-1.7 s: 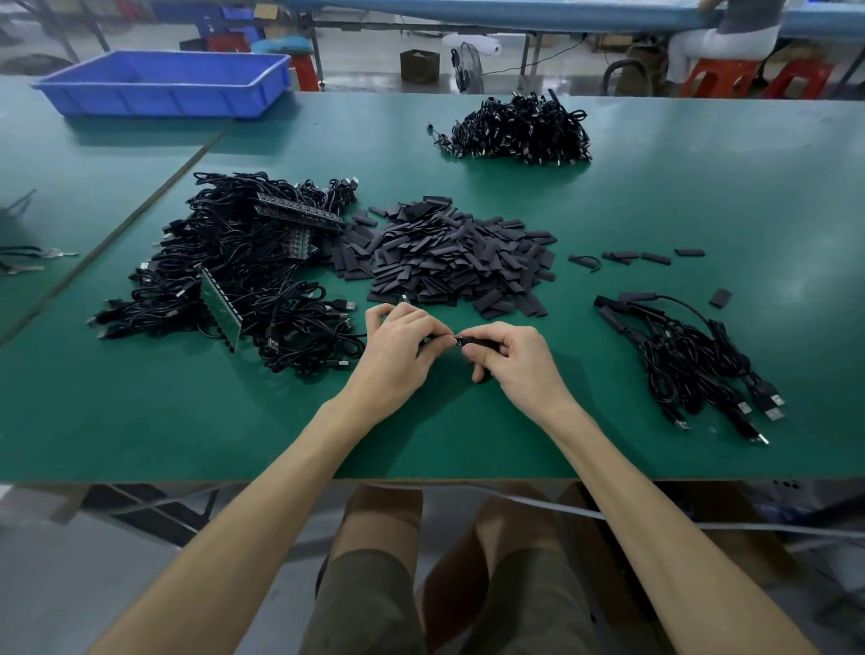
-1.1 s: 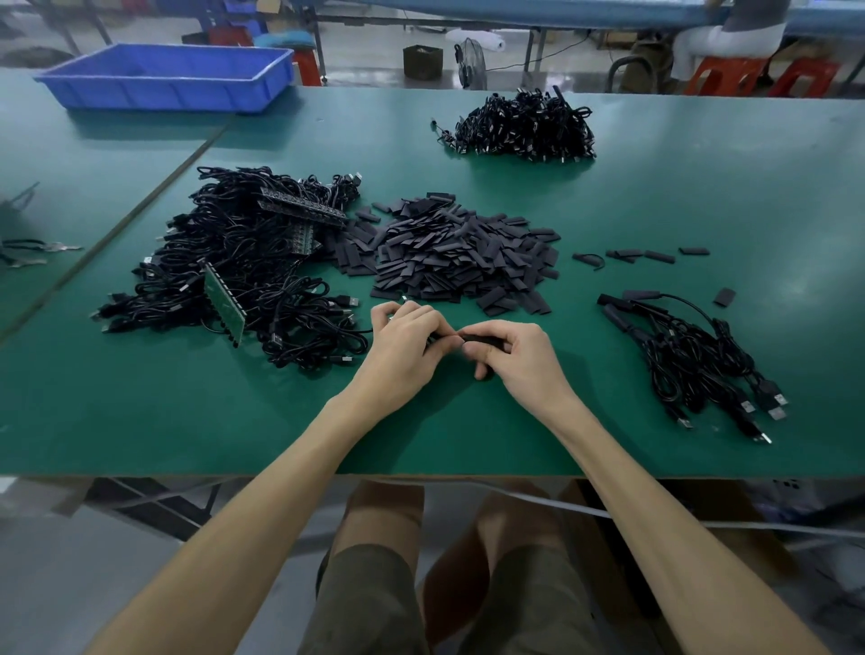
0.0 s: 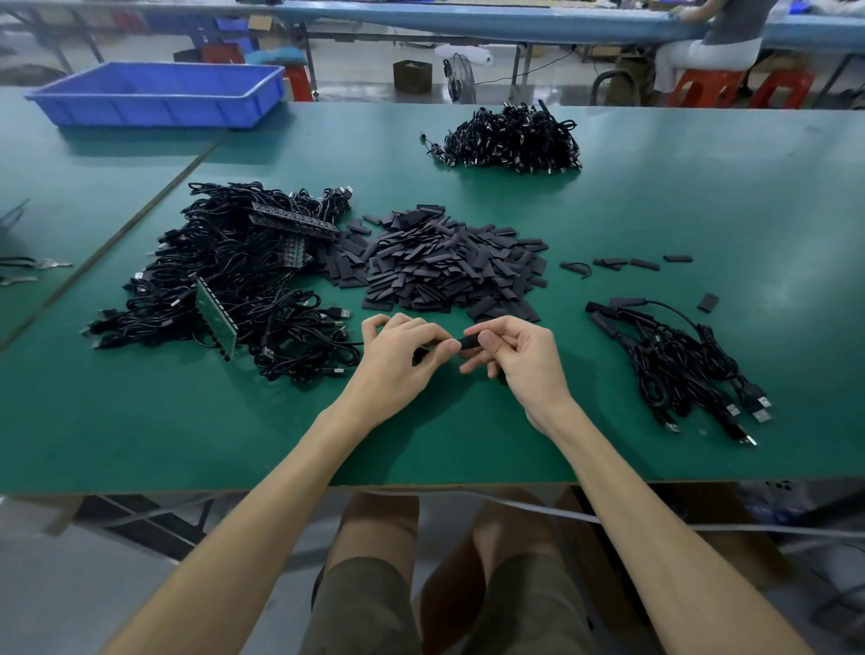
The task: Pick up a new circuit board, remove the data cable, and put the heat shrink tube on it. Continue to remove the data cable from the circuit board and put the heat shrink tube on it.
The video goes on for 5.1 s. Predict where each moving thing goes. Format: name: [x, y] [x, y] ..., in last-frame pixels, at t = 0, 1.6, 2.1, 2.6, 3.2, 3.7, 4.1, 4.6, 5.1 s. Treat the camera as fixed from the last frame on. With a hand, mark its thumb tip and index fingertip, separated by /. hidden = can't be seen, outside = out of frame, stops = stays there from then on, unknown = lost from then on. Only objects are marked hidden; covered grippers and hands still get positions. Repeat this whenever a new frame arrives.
black bundled USB cable: [424, 352] [573, 330] [630, 368] stops
black heat shrink tube: [472, 342] [552, 275] [591, 319] stops
green circuit board with attached black cables: [216, 319] [216, 319] [216, 319] [216, 319] [226, 326] [345, 353] [420, 362] [429, 369] [437, 370]
left hand: [455, 337]/[453, 346] [562, 299]/[559, 308] [612, 354]/[594, 353] [497, 275]/[505, 273] [250, 364]/[268, 322] [386, 324]/[377, 329] [424, 351]/[427, 338] [433, 354]/[431, 348] [436, 350]/[436, 345]
right hand: [481, 335]/[468, 337] [462, 357]/[461, 358] unknown

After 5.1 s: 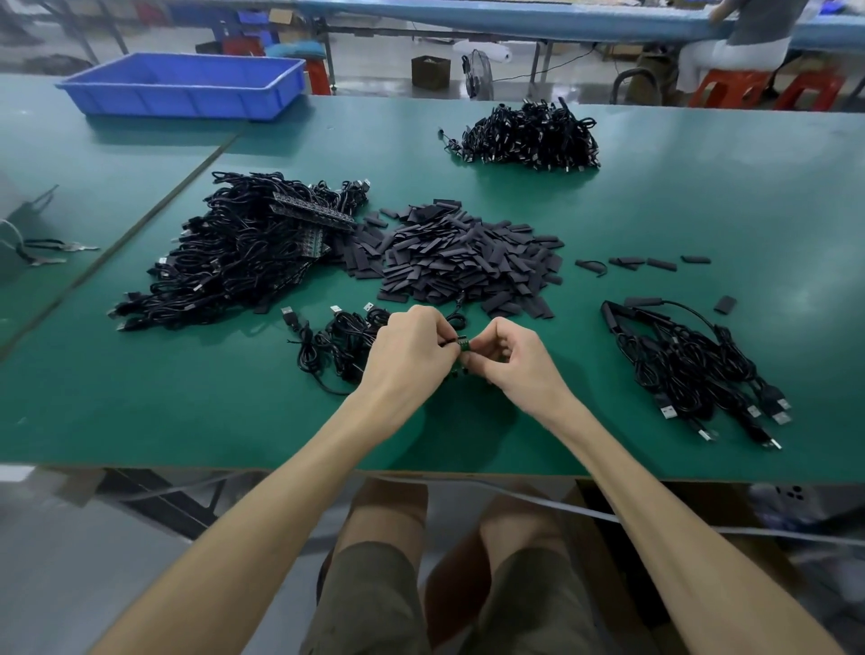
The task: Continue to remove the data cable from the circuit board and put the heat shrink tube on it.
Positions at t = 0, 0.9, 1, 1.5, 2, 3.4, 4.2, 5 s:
green circuit board with attached black cables: [453, 362] [409, 365] [410, 366] [401, 370] [382, 369] [421, 367] [411, 343] [391, 340]
black bundled USB cable: [457, 324] [446, 336] [446, 337] [450, 336] [472, 336] [466, 357] [459, 356] [512, 320]
left hand: [452, 343]/[452, 338] [434, 342]/[416, 319] [435, 331]/[427, 299] [414, 302]/[406, 316] [458, 343]/[444, 302] [455, 363]/[454, 366] [443, 329]/[436, 339] [415, 310]/[415, 328]
right hand: [458, 359]/[474, 355] [492, 323]/[496, 328] [490, 325]/[499, 329] [493, 324]/[503, 324] [520, 314]/[522, 312] [466, 335]/[470, 344] [455, 362]/[456, 343] [520, 311]/[512, 315]

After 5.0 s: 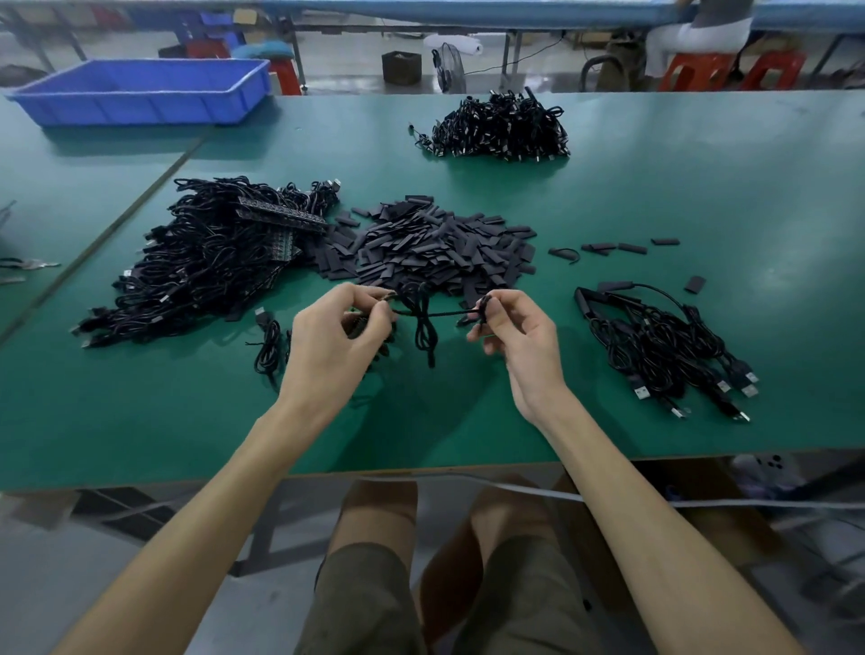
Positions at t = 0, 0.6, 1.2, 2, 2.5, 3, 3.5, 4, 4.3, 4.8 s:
green circuit board with attached black cables: [358, 338] [334, 367] [257, 375] [210, 367] stops
black bundled USB cable: [481, 311] [509, 305] [508, 306] [481, 322] [467, 340] [469, 338] [457, 340] [425, 362] [385, 375] [382, 385]
left hand: [382, 306]/[382, 324] [359, 305]/[365, 312] [295, 333]/[294, 333] [425, 314]/[424, 287] [393, 274]/[415, 278] [388, 276]/[404, 293] [365, 272]/[393, 275] [361, 266]/[370, 285] [427, 284]/[408, 295] [428, 304]/[436, 305]
right hand: [488, 301]/[481, 306] [517, 299]/[503, 300] [519, 296]/[500, 299] [492, 300]/[470, 320] [470, 308]/[455, 337] [469, 309]/[454, 336] [457, 313]/[445, 338] [435, 326]/[431, 323] [464, 303]/[471, 293] [476, 291]/[469, 293]

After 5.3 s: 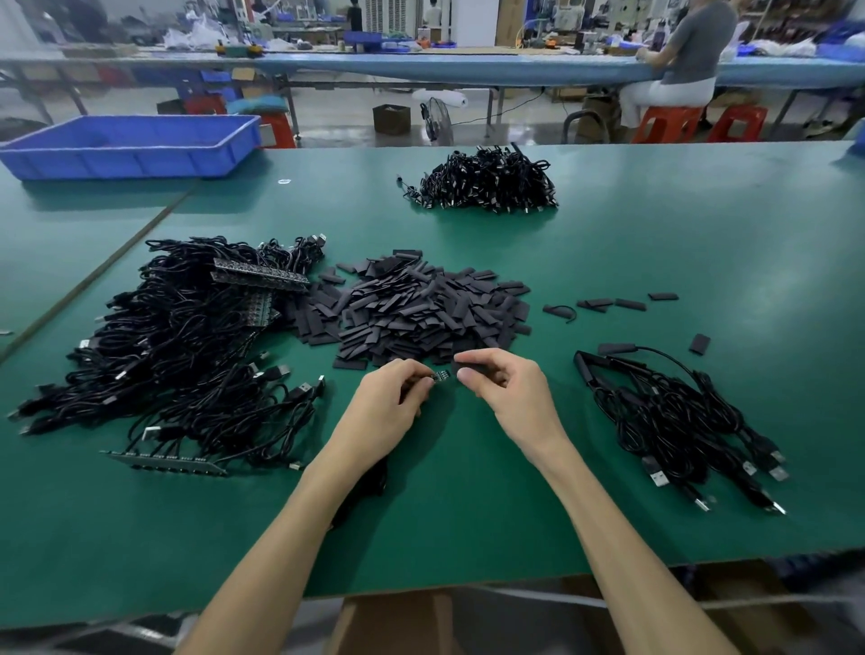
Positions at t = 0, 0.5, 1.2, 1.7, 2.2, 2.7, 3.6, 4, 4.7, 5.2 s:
black heat shrink tube: [469, 369] [470, 373] [470, 380] [462, 384] [459, 384] [466, 378] [448, 384] stops
right hand: [460, 373]/[457, 360] [462, 377]/[457, 366] [457, 385]/[452, 374] [449, 396]/[443, 380] [448, 393]/[444, 376] [454, 385]/[450, 369] [450, 389]/[447, 377] [454, 389]/[447, 376] [449, 395]/[445, 377] [451, 390]/[448, 368]

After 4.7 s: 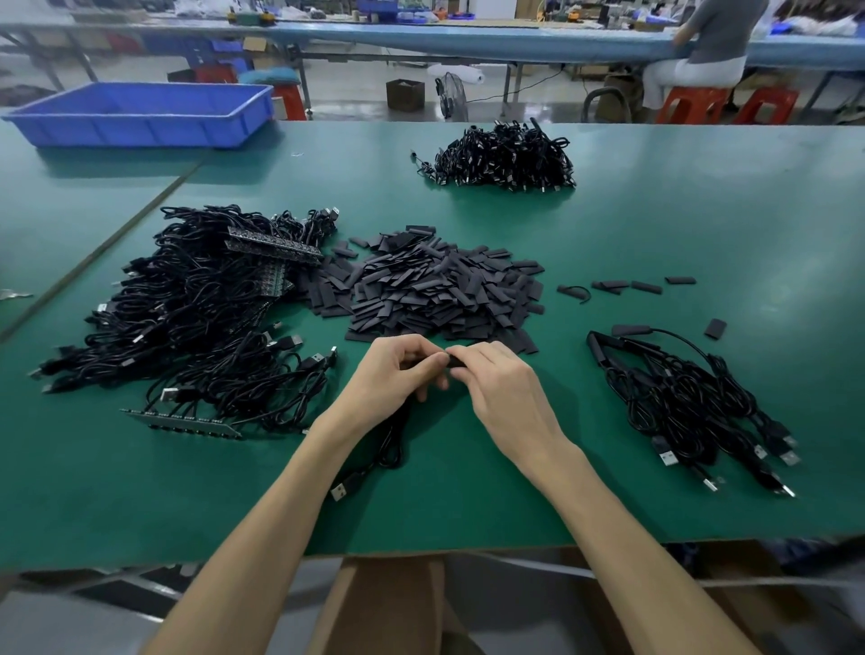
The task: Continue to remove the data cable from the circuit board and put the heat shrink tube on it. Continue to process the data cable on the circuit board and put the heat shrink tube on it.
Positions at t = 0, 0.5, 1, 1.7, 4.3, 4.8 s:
black bundled USB cable: [392, 436] [393, 434] [392, 437] [393, 435] [617, 406] [617, 406]
black heat shrink tube: [458, 359] [459, 354] [456, 363] [461, 351] [607, 326] [607, 326]
left hand: [444, 356]/[446, 369] [448, 351]/[441, 364] [446, 361]/[437, 376] [437, 347]/[436, 367] [461, 352]/[458, 337] [238, 415]/[271, 402]

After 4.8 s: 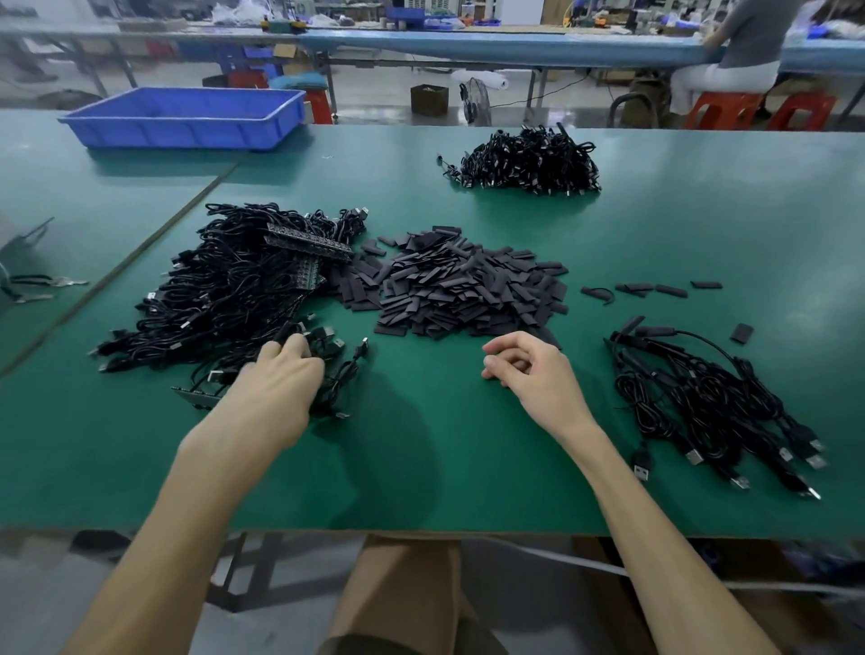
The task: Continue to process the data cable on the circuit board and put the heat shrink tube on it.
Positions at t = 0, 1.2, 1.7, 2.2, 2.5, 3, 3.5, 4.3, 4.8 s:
green circuit board with attached black cables: [216, 402] [408, 388] [427, 386] [434, 381] [349, 390] [251, 399] stops
black bundled USB cable: hidden [437, 348] [443, 345] [447, 346] [493, 367] [519, 395] [515, 398] [519, 388] [508, 402]
black heat shrink tube: hidden hidden hidden hidden hidden hidden hidden [501, 338] [464, 317]
left hand: [277, 398]/[306, 387] [427, 391]/[417, 385] [446, 378]/[438, 372] [451, 370]/[440, 367] [383, 373]/[377, 366] [449, 378]/[441, 363] [438, 350]/[444, 348] [508, 342]/[494, 337] [460, 320]/[476, 320]
right hand: [488, 359]/[486, 355] [450, 380]/[455, 367] [463, 379]/[465, 370] [468, 371]/[476, 372] [537, 326]/[527, 336] [557, 326]/[542, 333] [534, 325]/[514, 327] [546, 336]/[529, 319] [515, 337]/[507, 331]

